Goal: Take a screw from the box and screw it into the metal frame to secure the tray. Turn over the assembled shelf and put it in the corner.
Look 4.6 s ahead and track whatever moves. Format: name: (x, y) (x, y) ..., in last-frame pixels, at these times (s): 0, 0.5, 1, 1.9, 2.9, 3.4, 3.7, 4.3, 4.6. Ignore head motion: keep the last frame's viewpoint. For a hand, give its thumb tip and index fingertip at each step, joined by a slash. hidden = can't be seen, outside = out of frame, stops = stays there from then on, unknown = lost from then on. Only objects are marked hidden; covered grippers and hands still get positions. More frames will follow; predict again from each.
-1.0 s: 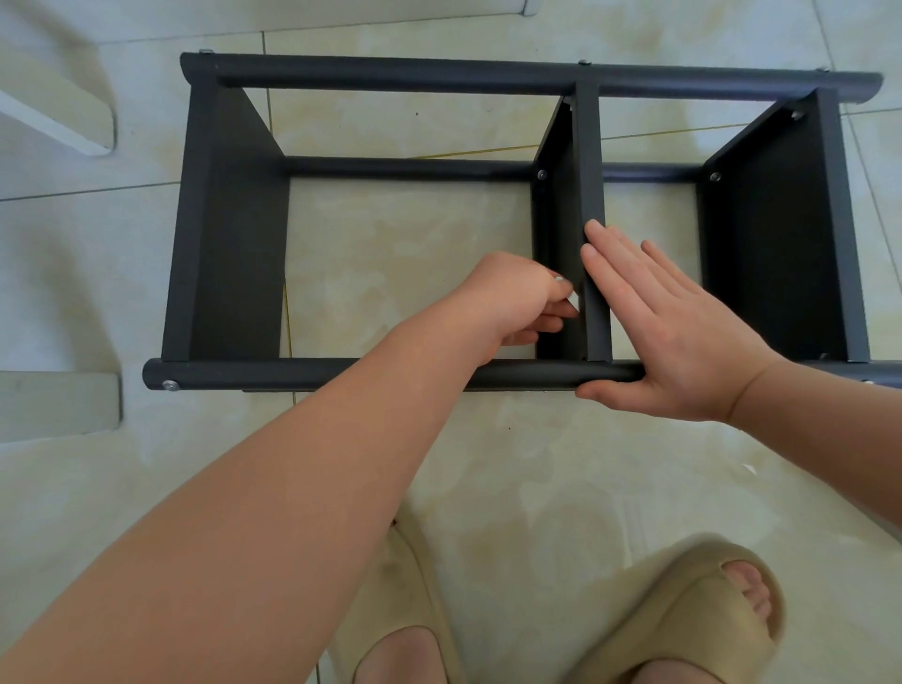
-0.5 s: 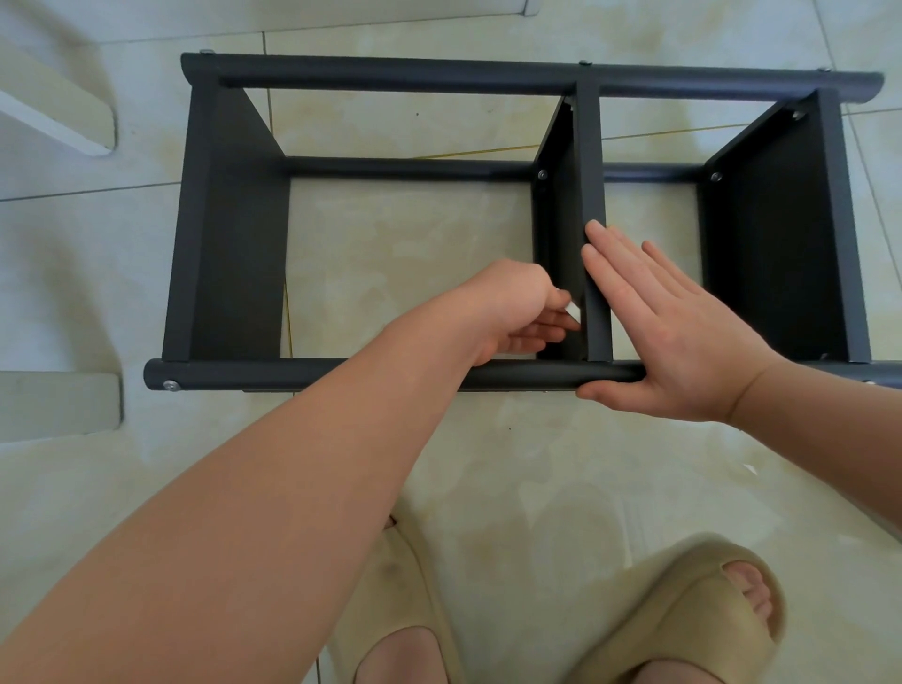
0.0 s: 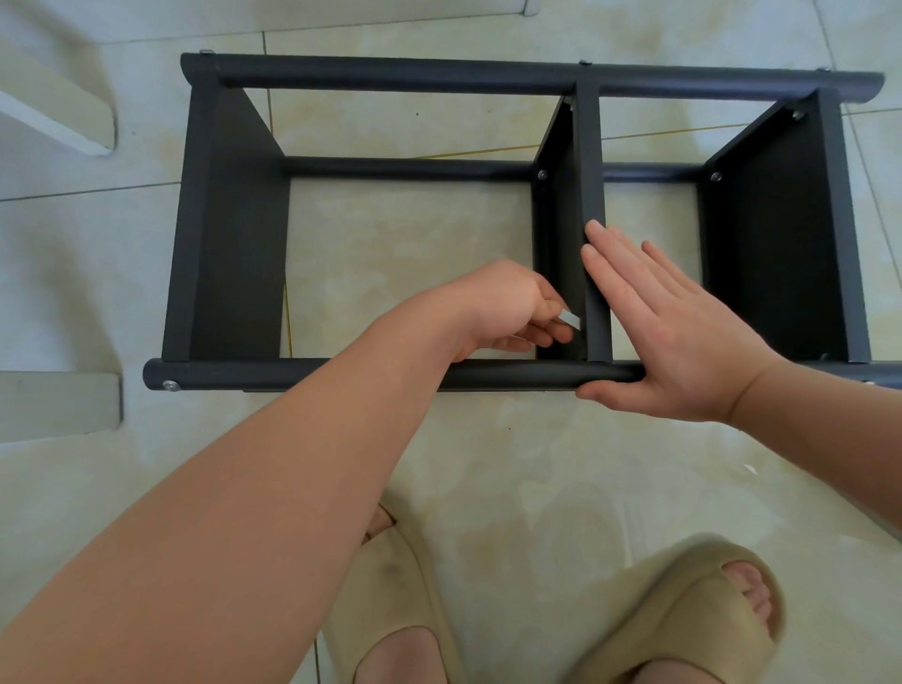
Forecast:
black three-tier metal shelf: (543, 226) (543, 226) (543, 226) (543, 226) (543, 226) (543, 226) (534, 215) (552, 200) (708, 94)
small silver wrench: (568, 319) (562, 332) (563, 343) (565, 266) hidden hidden hidden (889, 470) (889, 470)
left hand: (552, 305)/(563, 312) (538, 328)/(554, 337) (540, 353)/(554, 359) (562, 267)/(590, 285) outside outside (733, 389)/(745, 361) (814, 322)/(849, 300) outside
right hand: (573, 381)/(592, 247) (573, 381)/(591, 247) (573, 379)/(591, 248) (727, 360)/(715, 230) outside outside (896, 407)/(890, 336) outside unknown

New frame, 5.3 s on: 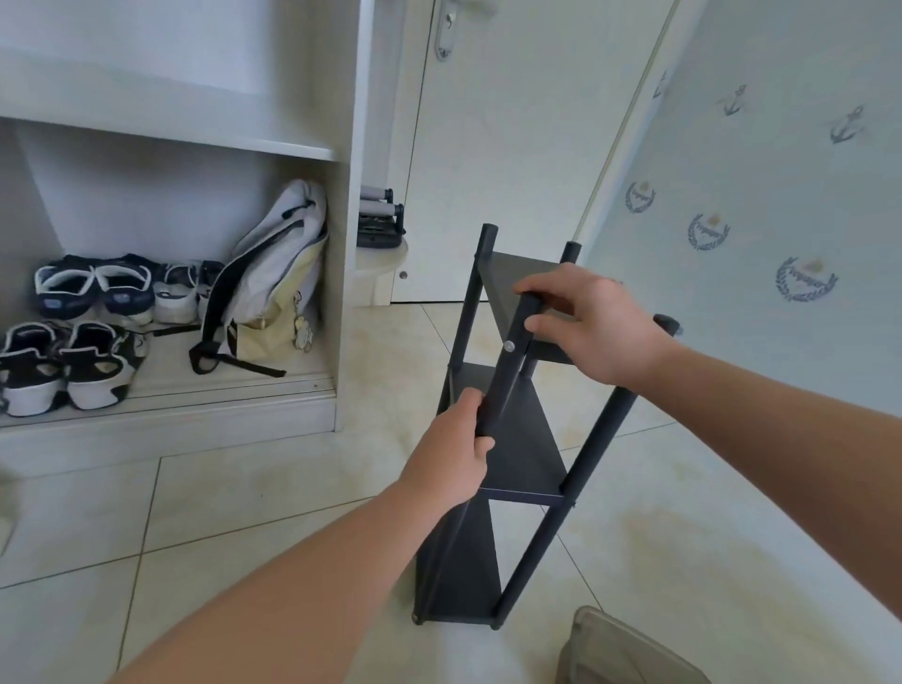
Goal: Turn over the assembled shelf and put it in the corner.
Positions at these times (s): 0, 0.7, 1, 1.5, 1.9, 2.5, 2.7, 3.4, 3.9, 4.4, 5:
black three-tier metal shelf: (510, 437) (517, 427) (517, 427) (517, 427) (517, 427) (517, 427) (517, 427) (511, 468) (534, 415) (601, 330) (674, 287)
left hand: (485, 435)/(487, 415) (441, 474)/(432, 426) (331, 518)/(323, 462) (228, 544)/(215, 499) (145, 245)/(154, 230) (463, 166)/(450, 165) (508, 180)/(488, 189) (521, 249)/(510, 263) (519, 218)/(503, 234) (581, 172)/(567, 183) (666, 160)/(649, 174)
right hand: (534, 319)/(515, 290) (514, 414)/(510, 347) (358, 534)/(361, 457) (311, 519)/(329, 458) (275, 295)/(333, 255) (577, 240)/(629, 245) (598, 273)/(657, 288) (563, 333)/(570, 385) (605, 271)/(609, 305) (697, 199)/(696, 201) (780, 177)/(774, 178)

